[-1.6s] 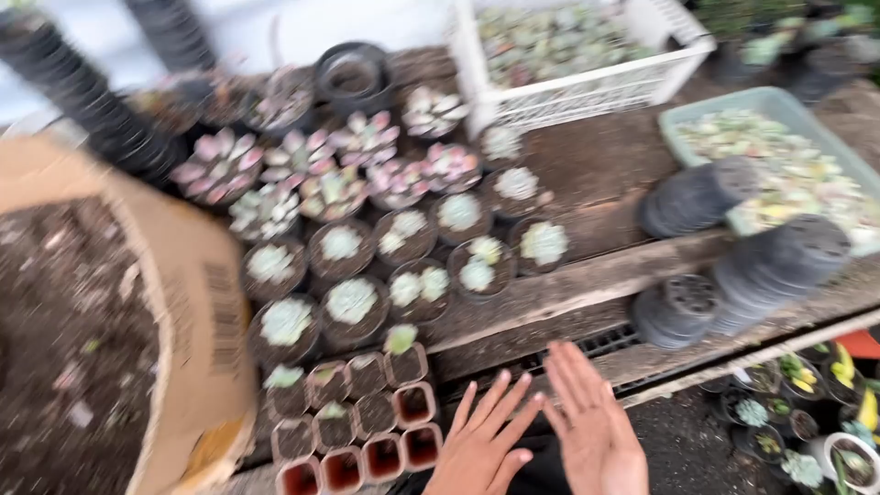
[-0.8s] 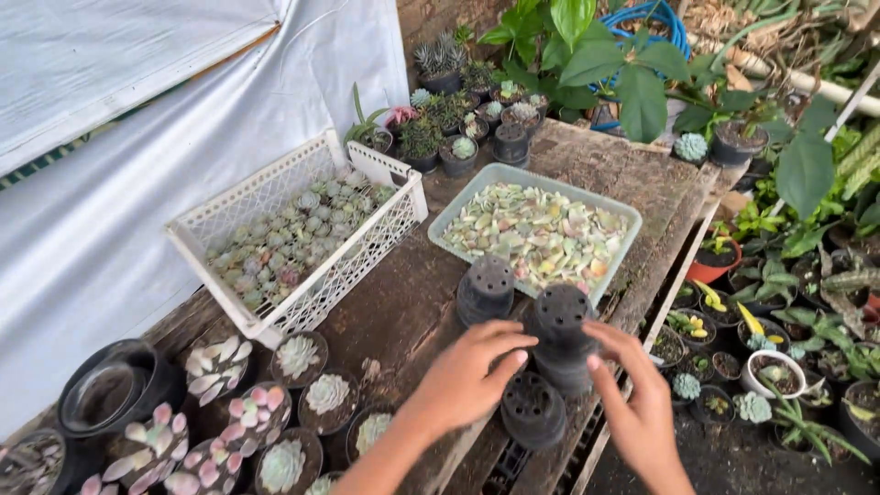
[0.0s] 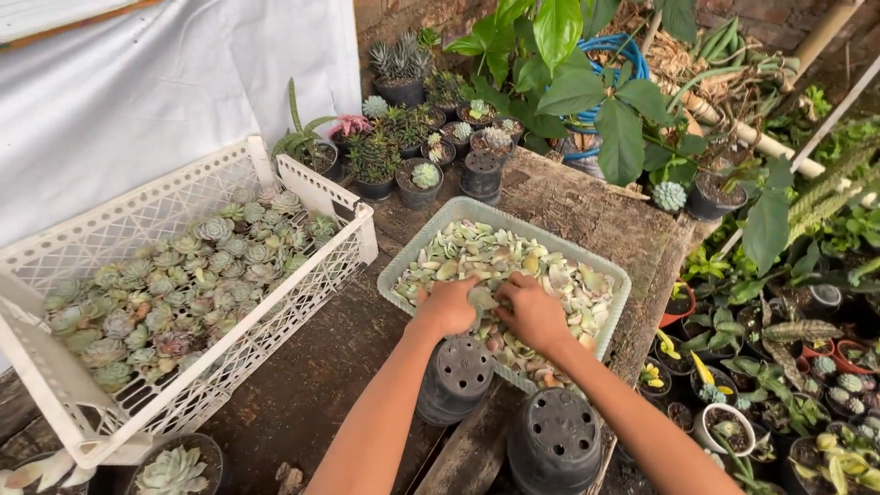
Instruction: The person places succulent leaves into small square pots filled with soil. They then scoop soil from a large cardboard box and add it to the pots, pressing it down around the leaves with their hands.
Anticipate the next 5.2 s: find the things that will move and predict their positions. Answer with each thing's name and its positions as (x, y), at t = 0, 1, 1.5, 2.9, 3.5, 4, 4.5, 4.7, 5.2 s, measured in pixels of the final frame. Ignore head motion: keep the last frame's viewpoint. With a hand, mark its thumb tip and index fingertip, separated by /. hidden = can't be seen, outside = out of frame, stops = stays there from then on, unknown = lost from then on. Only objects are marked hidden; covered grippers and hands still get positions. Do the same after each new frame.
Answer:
grey-green succulent leaf: (483, 297) outside hidden outside outside outside outside outside outside
left hand: (469, 305)/(476, 278) outside unknown
right hand: (497, 314)/(502, 306) outside unknown

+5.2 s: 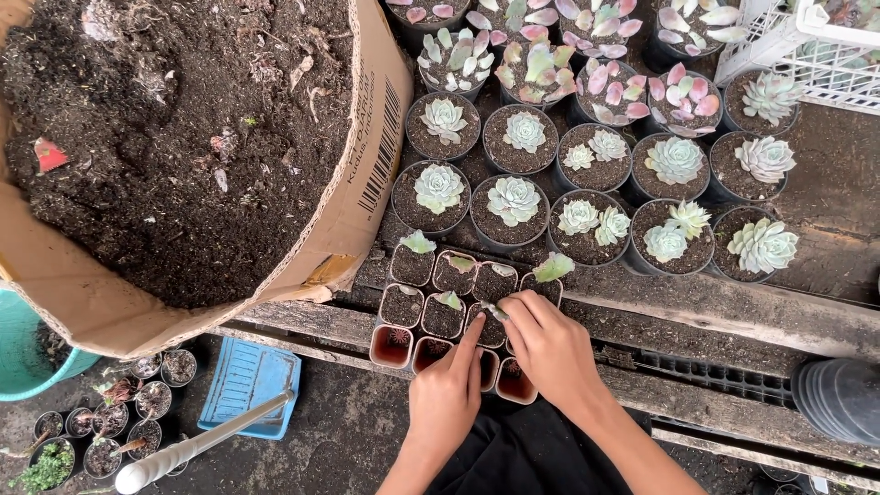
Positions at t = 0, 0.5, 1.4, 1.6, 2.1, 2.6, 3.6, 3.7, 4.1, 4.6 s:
left hand: (476, 353)/(480, 318) (477, 353)/(480, 319) (475, 354)/(480, 319) (474, 355)/(480, 319) (473, 354)/(479, 317) (476, 368)/(483, 345) outside (703, 471)/(732, 486) (310, 207)/(325, 176) (238, 172)/(218, 146)
right hand: (507, 315)/(502, 310) (511, 310)/(507, 320) (502, 315)/(497, 311) (502, 314)/(498, 312) (498, 323)/(496, 303) (527, 348)/(524, 327) unknown

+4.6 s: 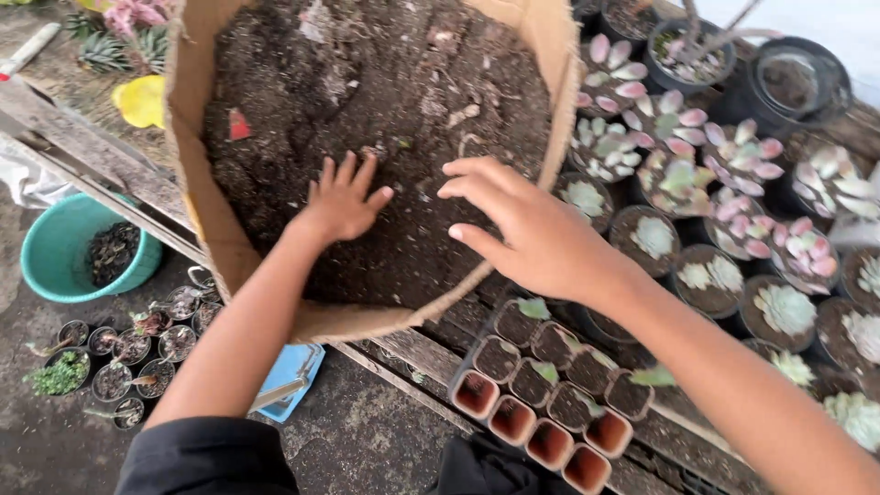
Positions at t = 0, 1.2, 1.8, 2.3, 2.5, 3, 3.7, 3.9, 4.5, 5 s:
handful of dark soil: hidden hidden hidden hidden hidden hidden hidden hidden (419, 249) (392, 156)
left hand: (392, 190)/(374, 158) (358, 178)/(379, 148) (350, 149)/(366, 135) (360, 152)/(371, 141) (365, 156)/(374, 145) (388, 159)/(391, 158) (387, 162)/(389, 155) (387, 162)/(389, 153) (390, 159)/(391, 152) (338, 129)/(410, 153)
right hand: (458, 233)/(445, 196) (353, 261)/(346, 240) (383, 289)/(358, 276) (432, 292)/(404, 280) (439, 293)/(411, 290) (405, 281)/(390, 270) (421, 297)/(402, 290) (437, 296)/(422, 286) (409, 266)/(429, 272) (362, 116)/(378, 152)

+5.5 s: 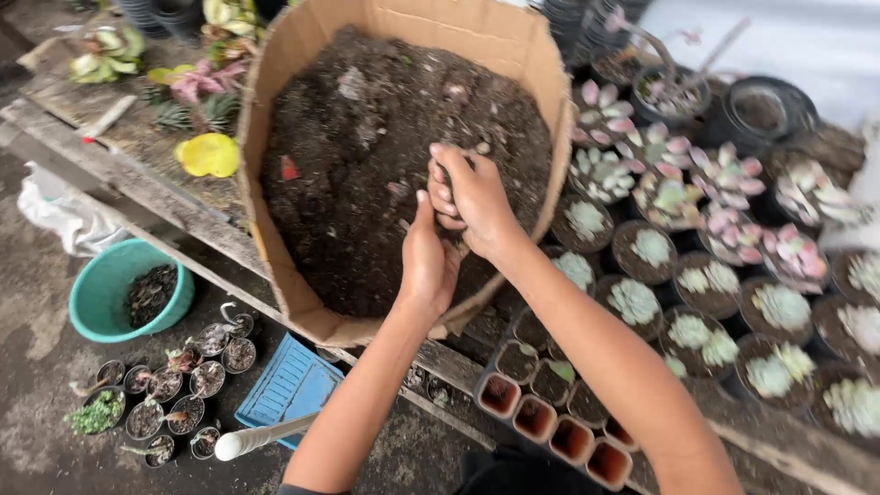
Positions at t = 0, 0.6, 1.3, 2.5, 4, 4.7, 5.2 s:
handful of dark soil: (458, 199) (690, 376) (661, 453) (643, 445) (630, 458) (633, 456) (654, 458)
left hand: (418, 191)/(455, 218) (637, 350)/(674, 388) (617, 423)/(646, 418) (608, 440)/(634, 433) (606, 432)/(632, 428) (601, 424)/(633, 412) (616, 413)/(666, 422)
right hand: (432, 147)/(435, 179) (690, 332)/(682, 372) (706, 417)/(692, 443) (700, 404)/(666, 415) (692, 425)/(651, 430) (722, 448)/(637, 423) (746, 470)/(657, 419)

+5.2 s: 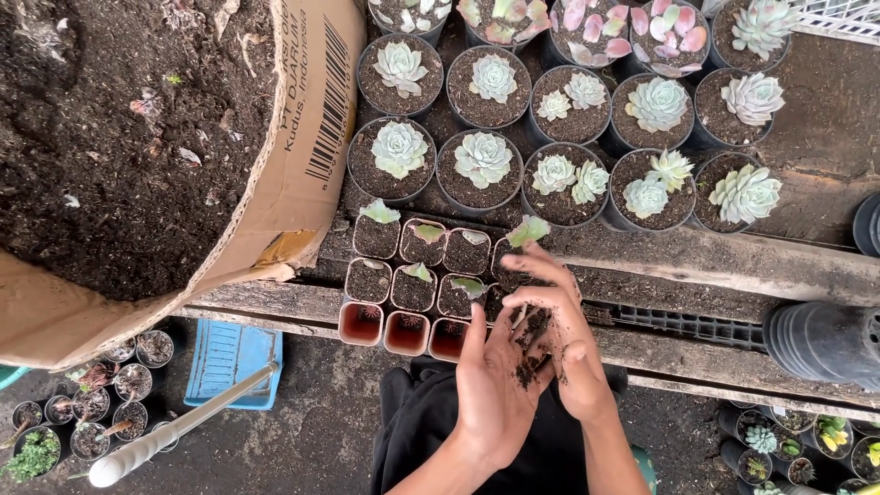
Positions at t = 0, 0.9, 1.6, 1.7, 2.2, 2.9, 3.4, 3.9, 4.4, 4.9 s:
handful of dark soil: (527, 337) (501, 306) stops
left hand: (474, 305)/(539, 290) (507, 364)/(536, 328) (506, 371)/(507, 336) (506, 369)/(497, 324) (517, 362)/(490, 311) (525, 358)/(491, 306) (385, 344)/(416, 321) (164, 169)/(174, 153) (191, 223)/(179, 173) (157, 209)/(170, 186)
right hand: (581, 349)/(503, 305) (573, 359)/(576, 297) (509, 329)/(509, 298) (512, 348)/(508, 309) (505, 349)/(499, 302) (517, 352)/(505, 305) (509, 344)/(498, 294) (181, 210)/(177, 195) (208, 271)/(189, 270) (278, 253)/(260, 260)

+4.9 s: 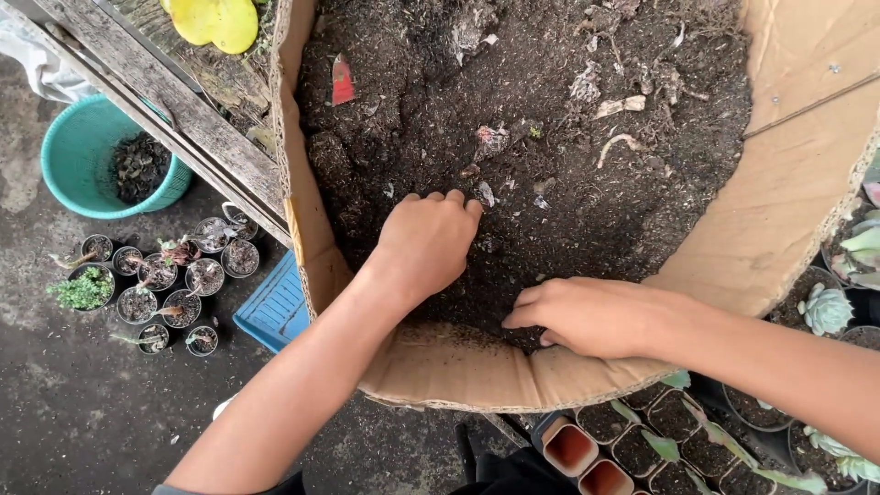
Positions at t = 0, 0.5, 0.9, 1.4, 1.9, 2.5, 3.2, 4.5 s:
small clump of dark soil: hidden (540, 310) (664, 316) outside outside outside stops
left hand: (452, 232)/(466, 213) (449, 227)/(468, 203) (626, 242)/(651, 223) outside outside outside outside outside
right hand: (545, 343)/(513, 331) (548, 330)/(534, 329) (649, 340)/(619, 313) outside outside outside outside outside

